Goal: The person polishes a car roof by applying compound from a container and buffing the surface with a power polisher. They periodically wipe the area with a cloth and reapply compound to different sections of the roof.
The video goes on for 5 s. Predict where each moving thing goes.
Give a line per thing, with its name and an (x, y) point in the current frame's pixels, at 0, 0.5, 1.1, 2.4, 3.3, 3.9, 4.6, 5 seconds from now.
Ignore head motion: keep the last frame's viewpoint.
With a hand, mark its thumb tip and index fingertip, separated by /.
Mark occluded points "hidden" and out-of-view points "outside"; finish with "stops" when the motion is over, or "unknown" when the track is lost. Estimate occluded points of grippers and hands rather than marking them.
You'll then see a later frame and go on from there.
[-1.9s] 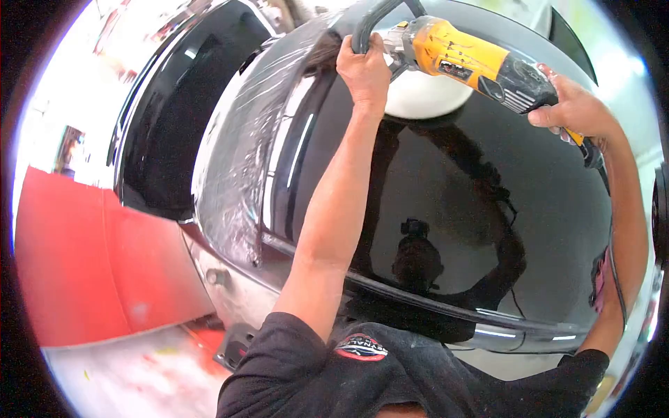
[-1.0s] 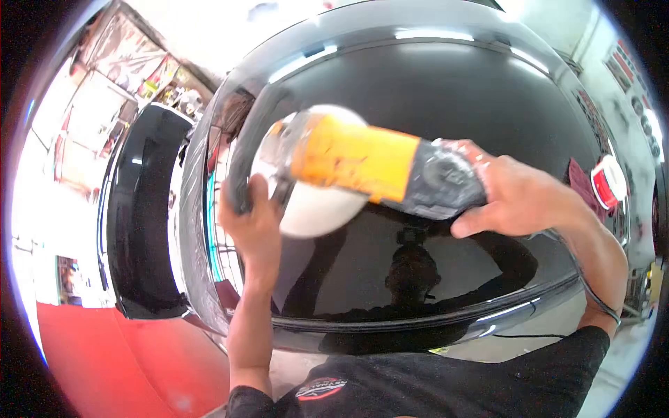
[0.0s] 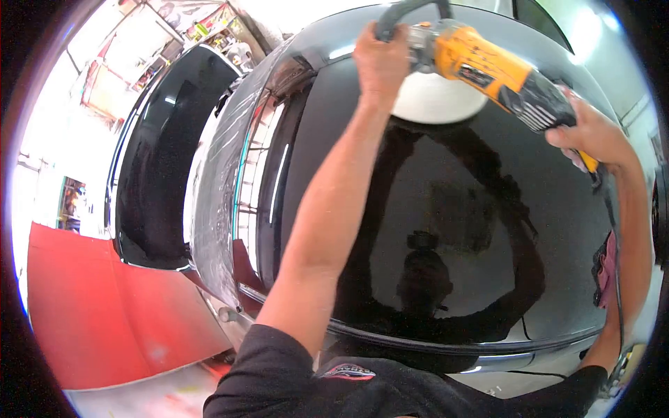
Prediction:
yellow power polisher with white pad: (481, 65) (349, 57) (609, 146) (587, 293) (229, 292) outside outside (233, 382)
left hand: (403, 29)/(396, 30) (284, 50)/(281, 53) (589, 92)/(579, 85) (532, 282)/(545, 263) (193, 261)/(183, 253) outside/(433, 410) outside (200, 368)/(197, 362)
right hand: (548, 137)/(550, 101) (414, 98)/(410, 82) (624, 209)/(624, 191) (590, 376)/(612, 304) (310, 385)/(328, 308) outside/(557, 410) outside outside/(334, 403)

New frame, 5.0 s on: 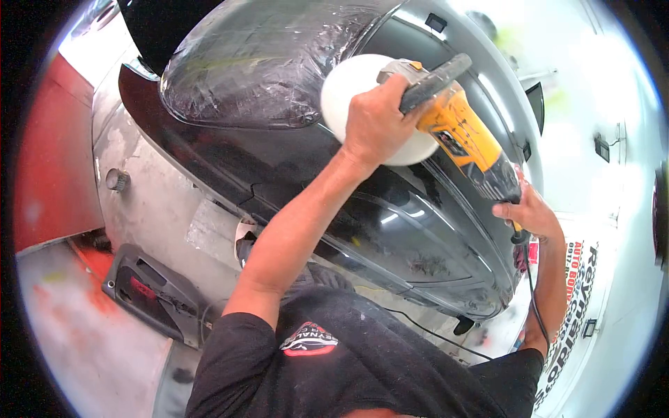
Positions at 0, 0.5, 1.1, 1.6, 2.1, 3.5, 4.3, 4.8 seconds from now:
yellow power polisher with white pad: (458, 131) (497, 193) (450, 76) (453, 97) (445, 116) (459, 31) (460, 14) (500, 55)
left hand: (431, 103)/(407, 97) (483, 171)/(468, 162) (430, 42)/(403, 37) (426, 66)/(412, 49) (405, 89)/(389, 79) (428, 11)/(425, 1) outside (497, 37)/(487, 30)
right hand: (492, 212)/(498, 170) (513, 271)/(526, 230) (492, 150)/(500, 123) (487, 176)/(498, 149) (483, 211)/(491, 171) (495, 81)/(499, 73) (490, 55)/(490, 49) (516, 96)/(516, 93)

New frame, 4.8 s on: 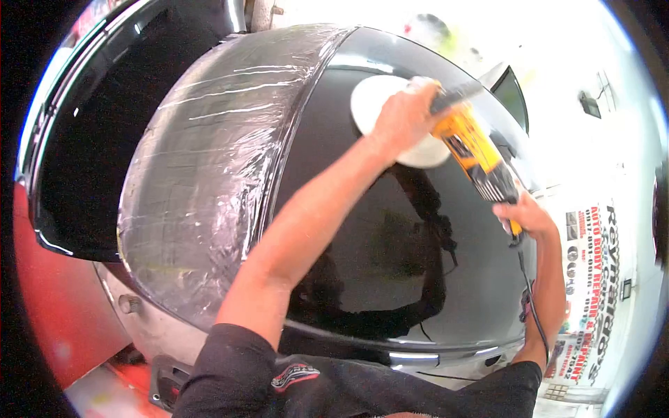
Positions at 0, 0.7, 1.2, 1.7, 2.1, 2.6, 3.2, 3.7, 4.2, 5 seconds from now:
yellow power polisher with white pad: (464, 138) (499, 314) (376, 370) (493, 364) (513, 361) (472, 377) (316, 381) (454, 390) (509, 372) (479, 377)
left hand: (454, 111)/(435, 100) (484, 300)/(481, 283) (320, 366)/(298, 365) (500, 351)/(510, 344) (526, 342)/(531, 333) (467, 367)/(471, 362) (234, 373)/(225, 371) (453, 389)/(453, 391) (527, 354)/(533, 343) (476, 366)/(460, 370)
right hand: (494, 210)/(496, 181) (493, 369)/(505, 333) (400, 402)/(410, 357) (459, 402)/(472, 372) (482, 396)/(495, 376) (440, 410)/(469, 382) (354, 417)/(368, 373) outside/(451, 388) (471, 401)/(482, 385) (459, 411)/(485, 375)

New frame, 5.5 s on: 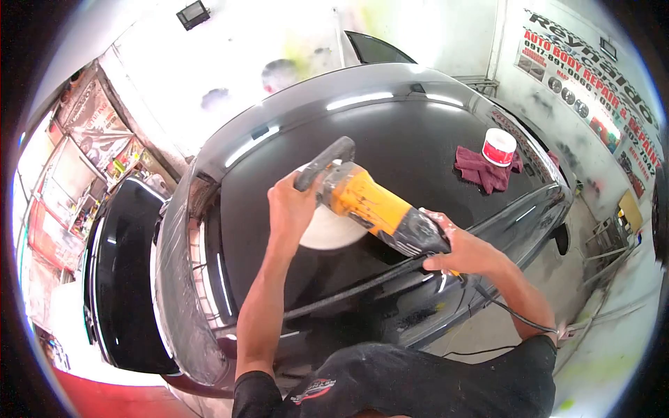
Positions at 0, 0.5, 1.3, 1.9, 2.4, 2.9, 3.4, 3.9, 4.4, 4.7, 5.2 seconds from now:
yellow power polisher with white pad: (369, 203) (390, 146) (403, 153) (409, 153) (404, 159) (402, 158) (404, 156) (410, 151) (301, 122) (274, 95) (240, 62)
left hand: (317, 177)/(307, 177) (361, 117)/(351, 120) (358, 117)/(355, 121) (354, 119)/(352, 119) (355, 110)/(350, 122) (355, 111)/(348, 123) (354, 112)/(352, 117) (364, 110)/(362, 120) (240, 97)/(248, 102) unknown
right hand: (423, 270)/(424, 211) (424, 196)/(439, 162) (483, 154)/(491, 145) (490, 145)/(496, 145) (481, 149)/(493, 143) (494, 162)/(507, 155) (497, 170)/(506, 156) (521, 115)/(511, 132) (434, 110)/(435, 124) unknown

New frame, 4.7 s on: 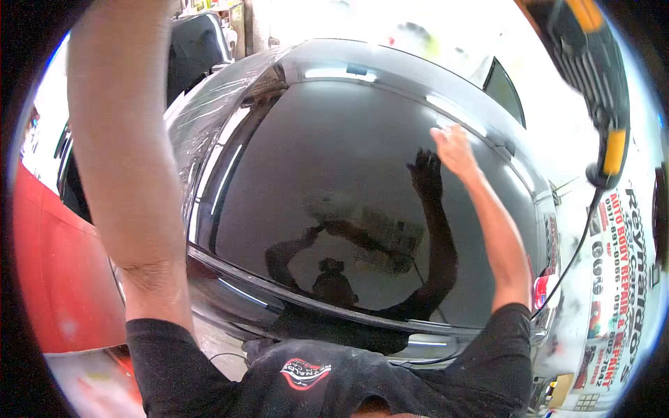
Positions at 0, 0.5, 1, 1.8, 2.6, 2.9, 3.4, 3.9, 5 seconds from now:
yellow power polisher with white pad: (557, 126) (533, 33) outside (381, 4) (513, 188) (490, 224) (257, 136) (398, 112) (481, 126)

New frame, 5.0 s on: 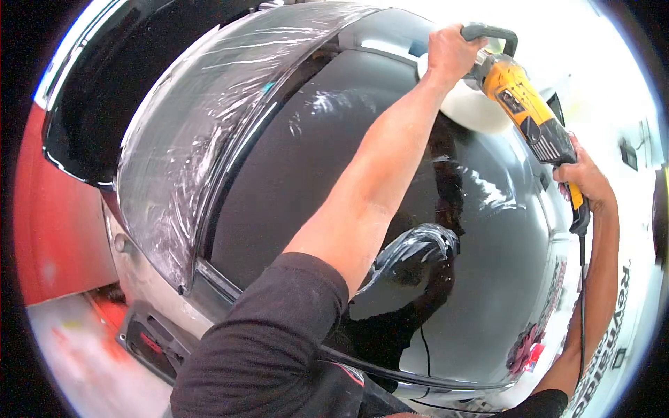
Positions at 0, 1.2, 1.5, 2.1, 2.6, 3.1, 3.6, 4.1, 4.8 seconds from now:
yellow power polisher with white pad: (517, 96) (508, 193) (495, 239) (409, 396) outside outside outside outside outside

